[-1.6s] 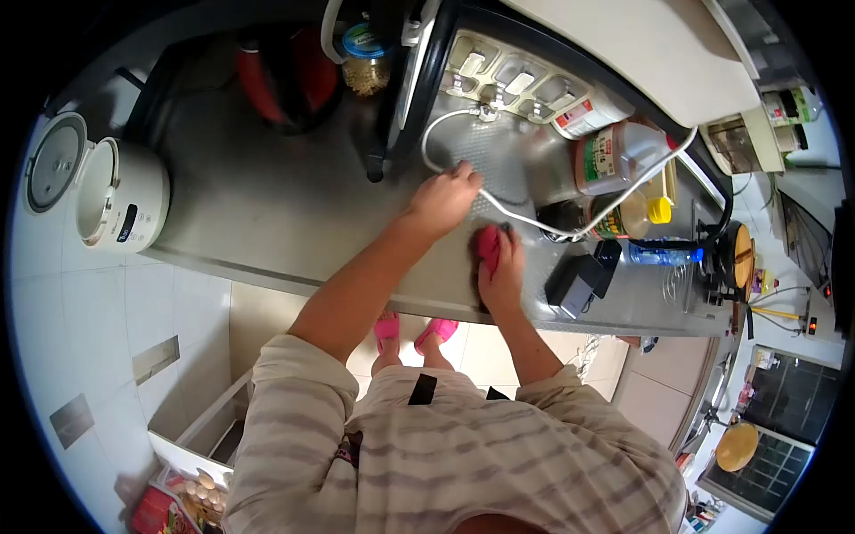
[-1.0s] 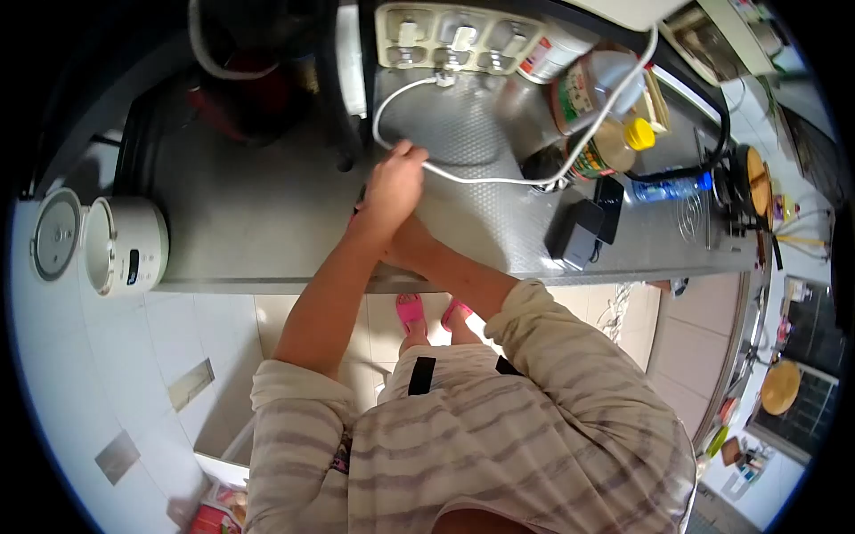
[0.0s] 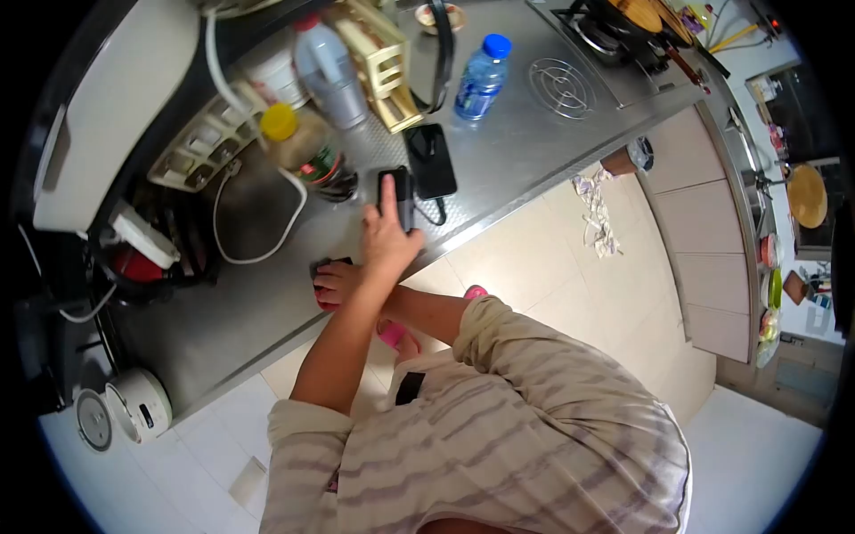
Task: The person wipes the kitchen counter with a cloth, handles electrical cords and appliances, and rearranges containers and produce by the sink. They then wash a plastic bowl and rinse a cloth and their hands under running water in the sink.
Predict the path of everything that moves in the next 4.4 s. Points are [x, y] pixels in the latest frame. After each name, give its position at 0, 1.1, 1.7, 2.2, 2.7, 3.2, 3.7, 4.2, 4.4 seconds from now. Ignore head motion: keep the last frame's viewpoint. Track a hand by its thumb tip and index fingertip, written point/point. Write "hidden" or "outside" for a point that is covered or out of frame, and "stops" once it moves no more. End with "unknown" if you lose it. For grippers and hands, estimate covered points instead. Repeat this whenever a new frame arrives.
pink and black cloth: [329, 283] [576, 152] [586, 69] [601, 91] [666, 102] [687, 92] [717, 136] [735, 170] [738, 130]
left hand: [414, 231]/[385, 177] [432, 213]/[431, 164] [585, 118]/[590, 105] [621, 114]/[622, 101] [684, 121]/[684, 109] [694, 102]/[692, 93] [707, 94]/[703, 82] [743, 150]/[746, 143] [737, 139]/[738, 128]
right hand: [331, 306]/[322, 296] [578, 173]/[574, 163] [585, 79]/[583, 62] [603, 106]/[600, 96] [670, 119]/[666, 113] [689, 100]/[689, 95] [696, 93]/[694, 89] [738, 167]/[736, 165] [737, 132]/[739, 127]

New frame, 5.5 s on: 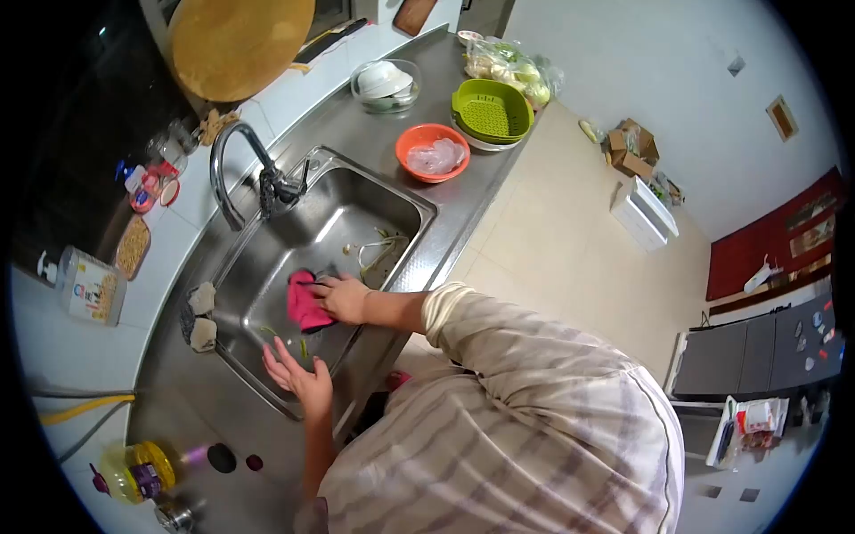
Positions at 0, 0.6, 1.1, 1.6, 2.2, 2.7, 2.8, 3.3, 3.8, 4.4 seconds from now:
pink and black cloth: [309, 299] [328, 275] [314, 299] [353, 302] [393, 184] [375, 168] [375, 164] [375, 140] [387, 118] [430, 108]
green colander with white basin: [490, 112] [490, 112] [490, 112] [490, 112] [481, 105] [463, 90] stops
clear bowl of white dishes: [385, 85] [385, 85] [385, 85] [385, 85] [385, 85] [385, 85] [385, 85] [385, 83] [412, 45] [460, 54]
left hand: [313, 361]/[275, 339] [345, 330]/[305, 299] [351, 305]/[306, 285] [329, 282]/[314, 255] [383, 147]/[364, 152] [374, 138]/[358, 143] [375, 132]/[359, 137] [375, 117]/[360, 104] [383, 102]/[375, 90] [430, 92]/[422, 88]
right hand: [332, 316]/[324, 307] [330, 285]/[311, 273] [321, 303]/[307, 293] [442, 156]/[451, 133] [512, 115]/[514, 107] [475, 62]/[474, 58] [448, 60]/[445, 64] [410, 76]/[410, 80] [444, 42]/[439, 44] [497, 58]/[490, 55]

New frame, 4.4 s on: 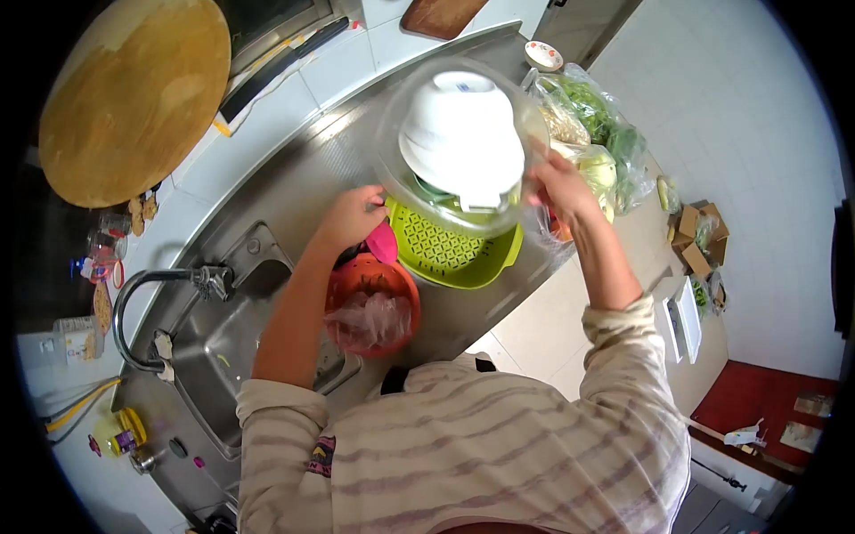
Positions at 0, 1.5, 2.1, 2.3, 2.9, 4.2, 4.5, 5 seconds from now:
pink and black cloth: [377, 242] [339, 253] [287, 313] [278, 338] [271, 386] [240, 407] [231, 406] [241, 400]
orange plastic bowl: [370, 304] [370, 304] [370, 304] [370, 304] [271, 309] [219, 360] [195, 364] [201, 362]
crumpled clear plastic bag: [369, 320] [369, 320] [369, 320] [369, 320] [288, 314] [267, 342] [336, 349] [336, 349]
green colander with white basin: [452, 240] [446, 220] [407, 139] [398, 129] stops
clear bowl of white dishes: [460, 144] [464, 210] [406, 104] [400, 94] stops
left hand: [385, 212]/[384, 190] [339, 231]/[343, 195] [270, 288]/[264, 262] [263, 313]/[255, 290] [246, 370]/[236, 355] [206, 388]/[207, 384] [193, 397]/[197, 396] [206, 393]/[202, 385]
right hand: [531, 168]/[530, 145] [481, 281]/[468, 262] [432, 173]/[418, 168] [416, 198]/[415, 188] [317, 306]/[284, 282] [261, 379]/[249, 376] [309, 365]/[293, 357] [229, 333]/[222, 319]

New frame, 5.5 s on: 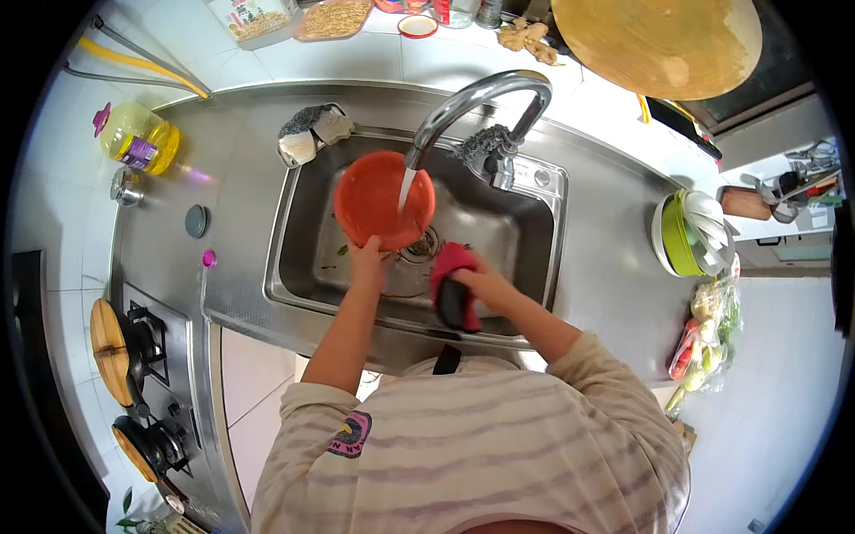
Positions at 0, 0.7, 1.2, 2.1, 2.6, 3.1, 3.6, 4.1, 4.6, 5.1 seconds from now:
pink and black cloth: [456, 287] [583, 264] stops
orange plastic bowl: [385, 200] [412, 219] [389, 219] [394, 211] [391, 214] [405, 220] [388, 272] [405, 226] [366, 205] [321, 204]
left hand: [379, 237]/[358, 220] [401, 252]/[388, 226] [377, 243]/[365, 227] [414, 246]/[419, 223] [396, 253]/[406, 232] [402, 268]/[411, 245] [400, 240]/[417, 218] [388, 248]/[388, 242] [333, 219]/[345, 199] [300, 228]/[288, 199]
right hand: [453, 272]/[447, 262] [457, 284]/[442, 255] [418, 257]/[403, 238] [404, 213]/[417, 197] [404, 177]/[399, 187] [427, 218]/[428, 195] [414, 248]/[405, 232] [430, 217]/[432, 201] [512, 193]/[504, 193] [483, 198]/[493, 196]

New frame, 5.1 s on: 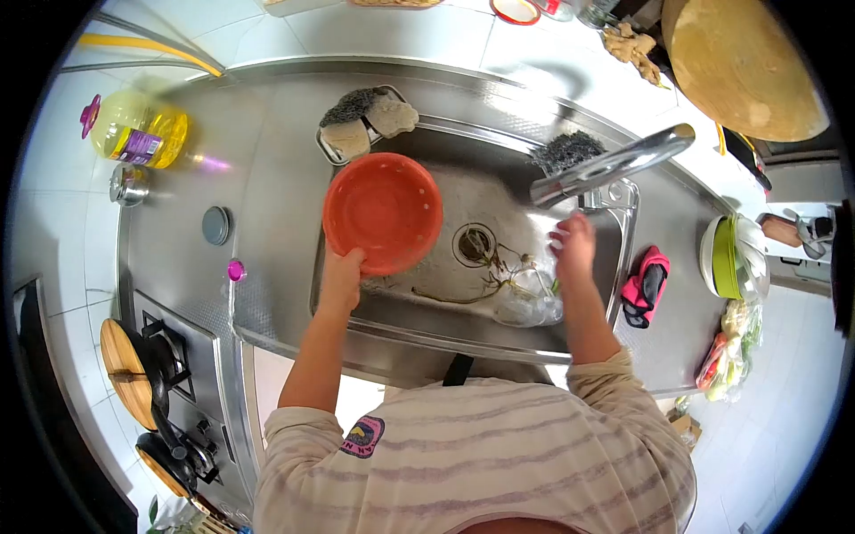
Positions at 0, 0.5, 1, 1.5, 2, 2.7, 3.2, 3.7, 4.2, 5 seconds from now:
orange plastic bowl: [382, 214] [363, 237] [374, 227] [375, 188] [364, 132] [358, 128] [347, 118] stops
wire rack with sponges and scourer: [365, 123] [366, 124] [359, 120] [366, 99] [371, 108] [357, 107] [343, 96] stops
left hand: [361, 246]/[342, 209] [346, 271]/[332, 254] [358, 258]/[343, 240] [356, 220]/[343, 206] [351, 156]/[337, 145] [338, 157]/[325, 149] [318, 148]/[311, 136] [319, 153]/[311, 139] [318, 156]/[314, 146] [321, 155]/[317, 149]
right hand: [567, 217]/[573, 212] [394, 137]/[392, 136] [370, 130]/[371, 127] [386, 112]/[391, 109] [394, 114]/[397, 113] [373, 121]/[377, 114] [357, 109]/[357, 108] [358, 102]/[356, 104] [360, 101]/[356, 104] [359, 107]/[359, 103]

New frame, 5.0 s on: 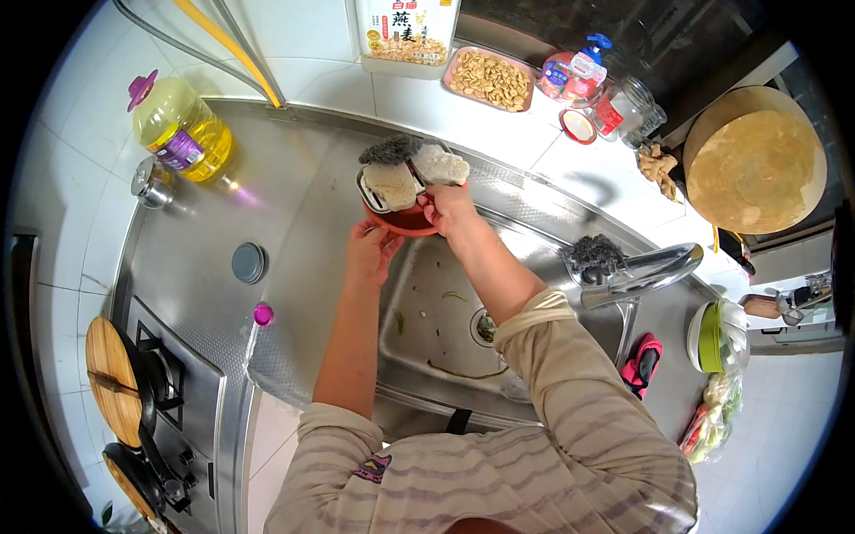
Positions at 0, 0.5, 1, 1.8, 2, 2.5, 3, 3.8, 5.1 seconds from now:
chrome swivel faucet: [656, 274] [656, 274] [656, 274] [656, 274] [656, 274] [656, 274] [656, 274] [646, 227] [610, 210]
left hand: [383, 225]/[377, 217] [385, 225]/[379, 218] [388, 225]/[383, 218] [386, 219]/[381, 212] [387, 219]/[381, 211] [386, 220]/[381, 212] [389, 231]/[384, 223] [524, 284]/[533, 287] [530, 297]/[542, 295]
right hand: [426, 187]/[426, 183] [440, 197]/[439, 193] [443, 196]/[439, 200] [437, 186]/[432, 191] [434, 187]/[430, 192] [436, 188]/[429, 190] [451, 198]/[441, 199] [600, 314]/[605, 312] [541, 282]/[519, 268]

